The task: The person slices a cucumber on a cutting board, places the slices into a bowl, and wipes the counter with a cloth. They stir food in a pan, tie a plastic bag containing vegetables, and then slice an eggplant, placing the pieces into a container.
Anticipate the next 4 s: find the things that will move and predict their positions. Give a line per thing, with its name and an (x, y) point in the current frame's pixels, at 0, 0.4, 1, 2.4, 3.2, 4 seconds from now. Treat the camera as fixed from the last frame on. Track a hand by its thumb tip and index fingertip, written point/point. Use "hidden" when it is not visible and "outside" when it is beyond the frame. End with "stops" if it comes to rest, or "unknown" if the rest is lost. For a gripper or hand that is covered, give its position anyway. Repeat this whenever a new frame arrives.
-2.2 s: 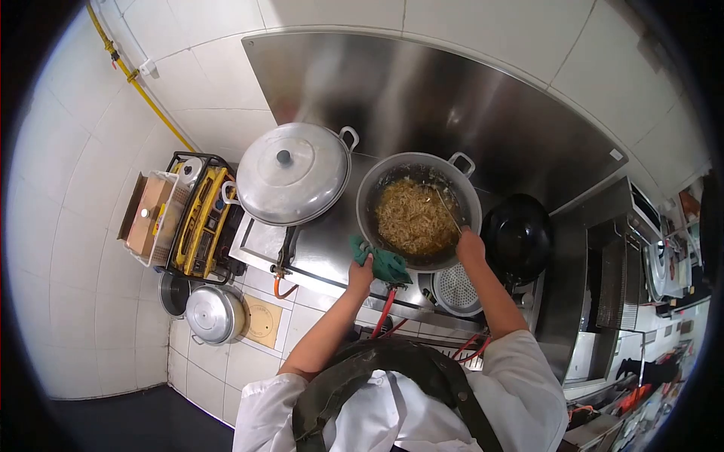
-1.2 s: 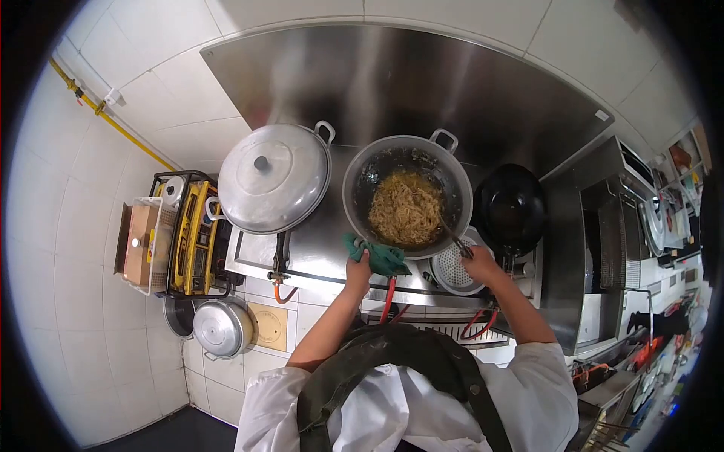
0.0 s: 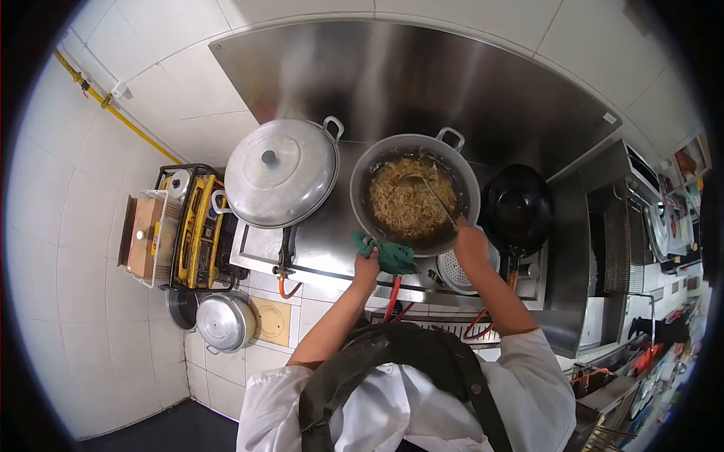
metal ladle: (436, 198) (447, 193) (441, 225) (436, 218) hidden hidden
green cloth: (386, 253) (388, 254) (388, 254) (325, 321) (246, 360) (229, 326)
large aluminium lid with black knob: (279, 172) (279, 172) (279, 172) (279, 172) (273, 172) (261, 125)
left hand: (375, 246)/(373, 241) (375, 248)/(374, 242) (375, 246)/(375, 243) (314, 324)/(309, 322) (244, 361)/(242, 359) (230, 332)/(226, 315)
right hand: (457, 234)/(460, 221) (463, 225)/(467, 216) (446, 230)/(449, 238) (464, 252)/(462, 233) (260, 165)/(271, 148) (246, 108)/(254, 101)

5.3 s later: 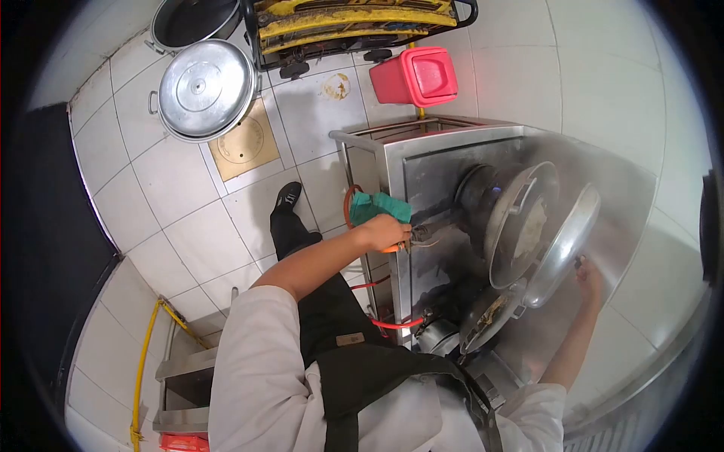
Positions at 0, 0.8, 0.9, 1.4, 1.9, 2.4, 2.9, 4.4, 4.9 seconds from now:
green cloth: (379, 208) (378, 205) (379, 204) (377, 205) (380, 204) (380, 203) (386, 203) (365, 276) (374, 356)
large aluminium lid with black knob: (562, 245) (560, 241) (560, 242) (551, 239) (551, 242) (552, 244) (565, 253) (524, 225) (524, 225)
left hand: (397, 244)/(406, 235) (395, 242)/(399, 236) (395, 242)/(401, 235) (395, 242)/(407, 233) (398, 240)/(410, 234) (397, 239)/(408, 233) (398, 240)/(411, 232) (339, 272)/(364, 249) (368, 348)/(369, 345)
right hand: (585, 257)/(581, 263) (580, 251)/(581, 258) (579, 251)/(580, 258) (572, 248)/(575, 257) (572, 250)/(573, 258) (572, 252)/(574, 261) (584, 263)/(586, 272) (548, 276)/(559, 276) (337, 409)/(331, 406)

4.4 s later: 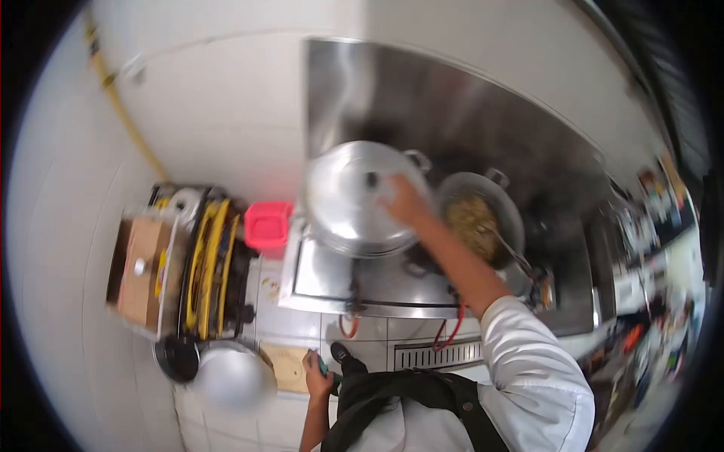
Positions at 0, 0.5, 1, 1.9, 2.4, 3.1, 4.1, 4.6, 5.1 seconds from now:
green cloth: (320, 365) (440, 350) (563, 377) (617, 330) (638, 296) (632, 236) stops
orange cloth: hidden hidden (636, 230) (636, 230) (636, 230) (636, 230) (641, 255) (648, 287) (653, 286)
left hand: (328, 373)/(317, 353) (456, 362)/(455, 359) (587, 376)/(584, 377) (630, 329)/(628, 326) (647, 296)/(647, 293) (641, 247)/(642, 239) (646, 257)/(645, 257) (652, 280)/(652, 281) (655, 284)/(655, 282)
right hand: (378, 205)/(391, 182) (517, 407)/(513, 408) (570, 401)/(564, 400) (635, 341)/(633, 340) (638, 319)/(637, 318) (649, 282)/(647, 283) (648, 280)/(647, 281) (652, 286)/(652, 286) (660, 286)/(660, 286)

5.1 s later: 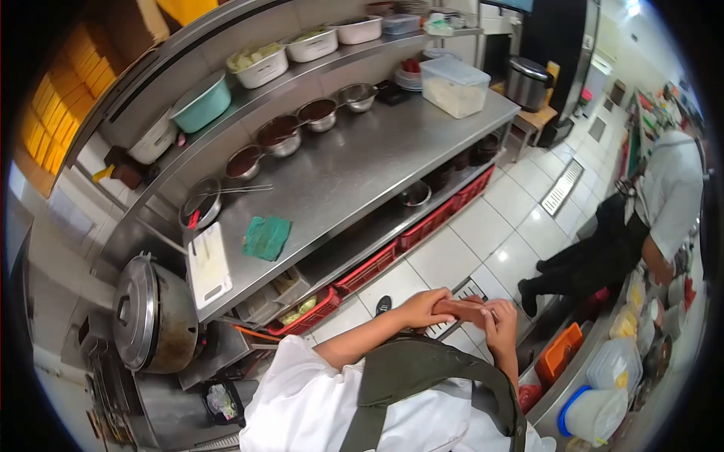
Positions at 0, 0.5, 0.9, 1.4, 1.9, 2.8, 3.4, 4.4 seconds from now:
orange cloth: (462, 310) (467, 302) (418, 256) (344, 174) (350, 194) (328, 201) (381, 304) (326, 267)
clear lidded plastic box: (287, 287) (287, 287) (287, 287) (287, 287) (287, 287) (287, 287) (287, 287) (305, 273)
left hand: (449, 311)/(448, 301) (438, 294)/(427, 276) (374, 213)/(368, 210) (299, 196)/(297, 194) (307, 187)/(304, 178) (345, 207)/(336, 185) (378, 281)/(377, 288) (297, 288)/(291, 282)
right hand: (486, 309)/(487, 307) (509, 324)/(519, 316) (478, 236)/(478, 232) (401, 179)/(396, 175) (383, 164)/(385, 160) (392, 237)/(392, 229) (450, 330)/(449, 329) (446, 333)/(445, 332)

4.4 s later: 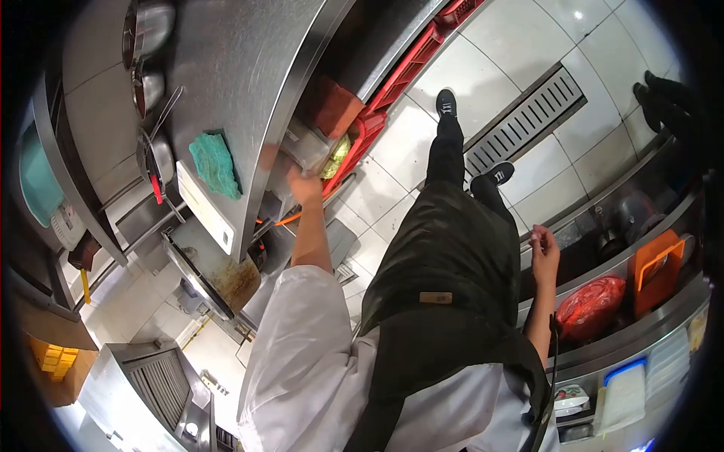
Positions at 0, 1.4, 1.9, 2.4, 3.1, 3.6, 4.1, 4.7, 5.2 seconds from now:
clear plastic bag of vegetables: hidden hidden (306, 3) (306, 3) (325, 10) (466, 188) (273, 279) (183, 91) (184, 92)
clear lidded plastic box: (303, 147) (302, 141) (292, 135) (292, 135) (292, 135) (292, 135) hidden hidden hidden
left hand: (302, 177)/(291, 170) (293, 167)/(311, 163) (361, 168)/(372, 175) (327, 40)/(312, 43) (301, 8)/(292, 9) (420, 183)/(422, 173) (204, 289)/(192, 287) (148, 106)/(150, 99) (147, 105)/(144, 100)
right hand: (535, 234)/(534, 228) (529, 221)/(528, 217) (500, 240)/(519, 224) (505, 219)/(526, 212) (502, 191)/(522, 182) (544, 226)/(551, 209) (223, 334)/(213, 321) (153, 105)/(147, 93) (127, 81)/(135, 78)

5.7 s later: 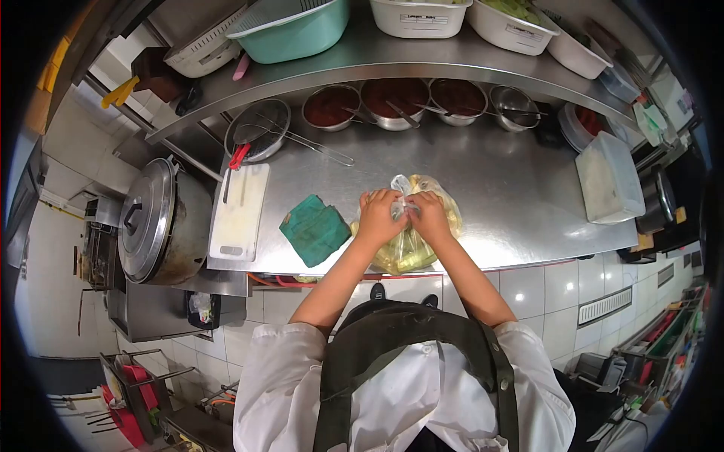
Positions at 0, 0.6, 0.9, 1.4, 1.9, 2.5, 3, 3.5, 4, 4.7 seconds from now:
left hand: (404, 214)/(400, 201) (397, 211)/(400, 206) (397, 213)/(399, 207) (400, 221)/(401, 213) (403, 211)/(406, 211) (404, 211)/(403, 211) (401, 218)/(399, 215) stops
right hand: (409, 210)/(410, 202) (412, 206)/(411, 200) (407, 214)/(411, 205) (409, 222)/(411, 215) (415, 219)/(418, 213) (404, 216)/(408, 211) (405, 220)/(409, 220) (407, 227)/(412, 215) (414, 231)/(414, 216) (407, 223)/(412, 216)

